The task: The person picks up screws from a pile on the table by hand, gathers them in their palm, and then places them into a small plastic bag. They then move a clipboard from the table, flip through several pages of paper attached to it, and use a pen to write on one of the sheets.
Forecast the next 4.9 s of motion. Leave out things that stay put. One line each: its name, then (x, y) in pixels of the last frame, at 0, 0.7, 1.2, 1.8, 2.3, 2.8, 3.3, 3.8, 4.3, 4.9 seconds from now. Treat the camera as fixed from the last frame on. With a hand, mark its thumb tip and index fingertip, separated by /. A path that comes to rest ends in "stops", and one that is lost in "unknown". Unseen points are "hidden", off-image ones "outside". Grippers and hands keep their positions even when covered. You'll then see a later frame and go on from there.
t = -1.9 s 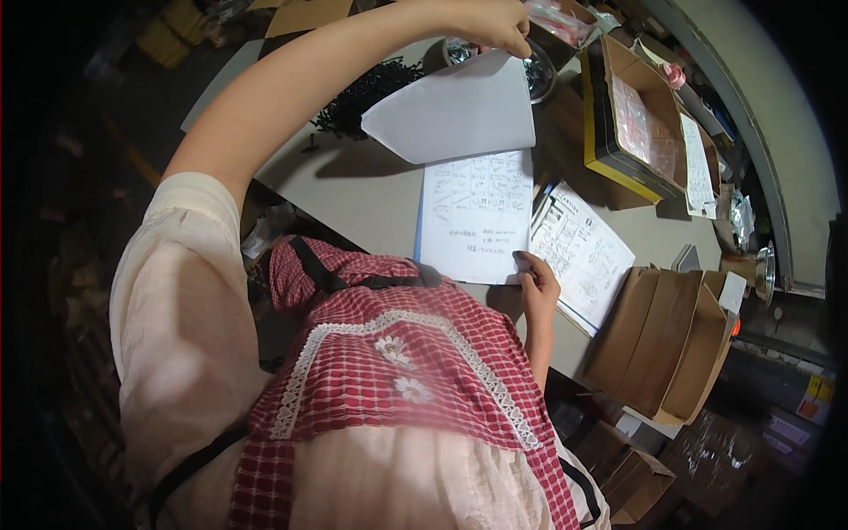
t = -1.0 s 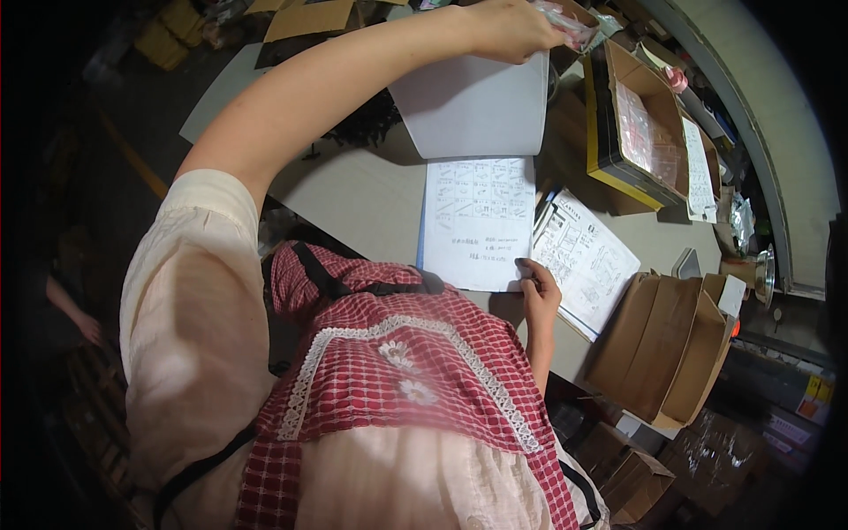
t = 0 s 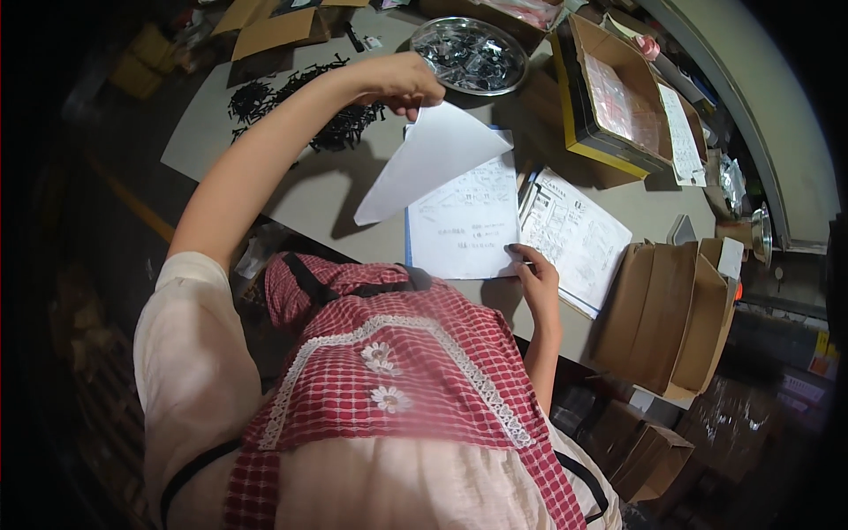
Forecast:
left hand: (437, 99)/(425, 109) (421, 161)/(424, 165) (411, 161)/(420, 166) (412, 166)/(423, 167) (417, 171)/(434, 172) (376, 119)/(389, 125) (444, 214)/(461, 217) (469, 216)/(458, 233) (466, 219)/(462, 233) (464, 221)/(464, 233)
right hand: (518, 267)/(514, 248) (522, 265)/(515, 249) (521, 263)/(514, 248) (522, 264)/(513, 250) (521, 261)/(513, 251) (509, 262)/(511, 267) (494, 243)/(493, 249) (484, 232)/(479, 231) (496, 230)/(486, 224) (502, 230)/(491, 227)

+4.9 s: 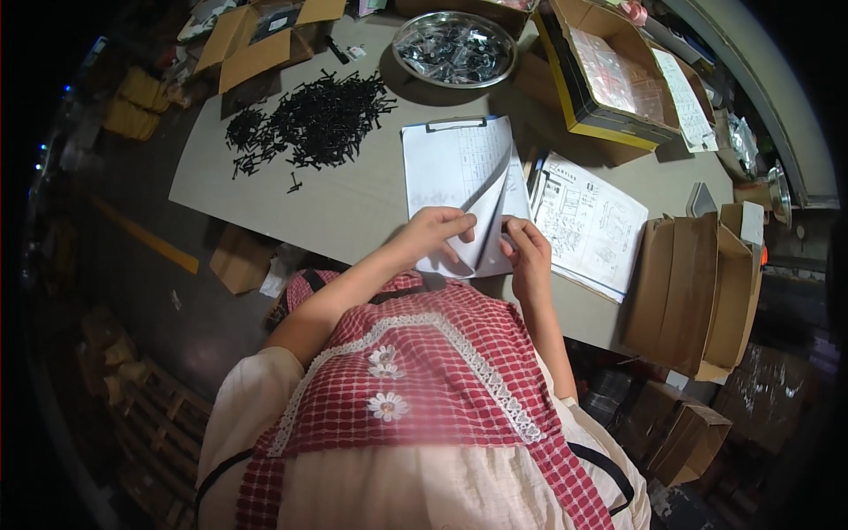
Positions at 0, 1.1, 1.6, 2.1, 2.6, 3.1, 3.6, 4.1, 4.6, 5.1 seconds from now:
blue clipboard with lined forms: (465, 192) (465, 193) (467, 192) (466, 191) (467, 192) (466, 191) (464, 193) (461, 185) (442, 134) (569, 60)
left hand: (473, 219)/(476, 231) (475, 222)/(470, 236) (442, 197)/(434, 206) (469, 228)/(465, 217) (482, 231)/(484, 232) (461, 204)/(464, 216) (411, 188)/(422, 193) (401, 201)/(402, 190) (387, 149)/(394, 129) (524, 16)/(533, 14)
right hand: (513, 223)/(502, 222) (500, 231)/(497, 229) (540, 233)/(532, 228) (508, 231)/(505, 222) (495, 255)/(501, 224) (523, 238)/(519, 226) (548, 245)/(551, 235) (511, 248)/(509, 234) (522, 196)/(509, 186) (640, 203)/(596, 171)

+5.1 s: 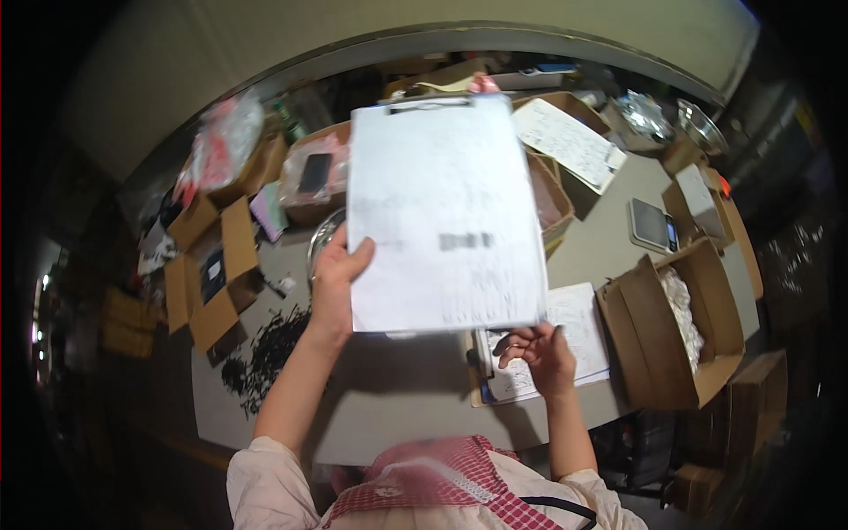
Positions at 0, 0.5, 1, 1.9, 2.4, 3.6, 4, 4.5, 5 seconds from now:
blue clipboard with lined forms: (445, 215) (608, 139) (586, 185) stops
blue clipboard with printed diagram sheets: (546, 344) (546, 344) (537, 344) (454, 371) (435, 403) (441, 395) (451, 388) (442, 410) (444, 409)
left hand: (372, 242)/(382, 222) (490, 319)/(501, 310) (483, 384)/(483, 356) (378, 397)/(373, 377) (360, 405)/(355, 393) (373, 400)/(350, 375) (436, 416)/(410, 382) (458, 454)/(447, 409) (415, 413)/(412, 398)
right hand: (560, 329)/(513, 316) (617, 170)/(618, 162) (584, 352)/(598, 335) (545, 382)/(554, 361) (502, 398)/(509, 370) (488, 387)/(483, 377) (500, 376)/(487, 376) (461, 438)/(466, 398) (469, 439)/(479, 390)

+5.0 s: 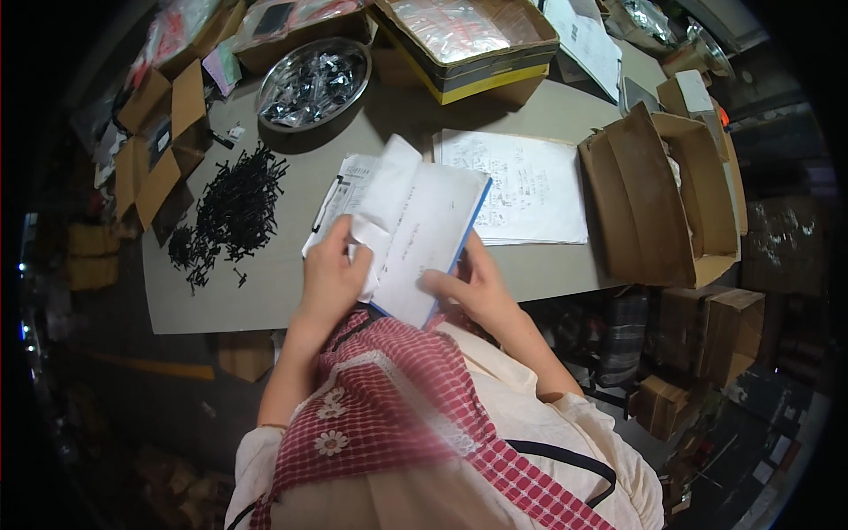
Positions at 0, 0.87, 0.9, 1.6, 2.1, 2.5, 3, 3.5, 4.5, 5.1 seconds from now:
blue clipboard with printed diagram sheets: (398, 236) (406, 221) (407, 222) (405, 221) (405, 221) (407, 219) (398, 217) stops
left hand: (363, 246)/(361, 228) (265, 237)/(266, 218) (266, 237)/(266, 218) (270, 244)/(272, 225) (273, 246)/(273, 228) (281, 244)/(281, 221) (322, 240)/(318, 208) (379, 242)/(376, 209) (388, 246)/(389, 219) (301, 226)/(298, 206)
right hand: (428, 276)/(442, 218) (480, 226)/(486, 208) (479, 225)/(482, 209) (491, 208)/(475, 222) (487, 207)/(472, 223) (496, 210)/(487, 215) (483, 218)/(479, 205) (403, 242)/(399, 244) (414, 240)/(410, 248) (483, 221)/(480, 220)

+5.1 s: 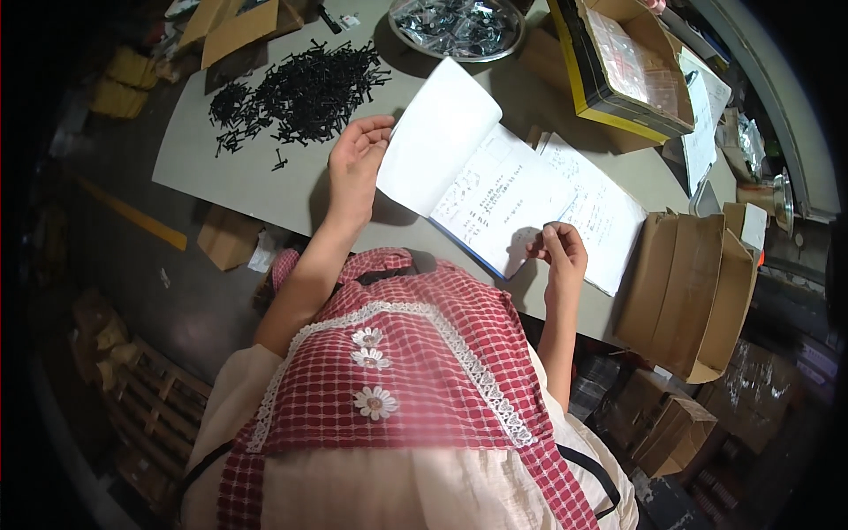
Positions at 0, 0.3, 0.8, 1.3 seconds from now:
left hand: (384, 142)/(391, 121) (358, 135)/(356, 112) (361, 144)/(364, 124) (386, 158)/(416, 152)
right hand: (548, 231)/(545, 229) (557, 231)/(573, 214) (557, 207)/(571, 182) (571, 183)/(573, 194)

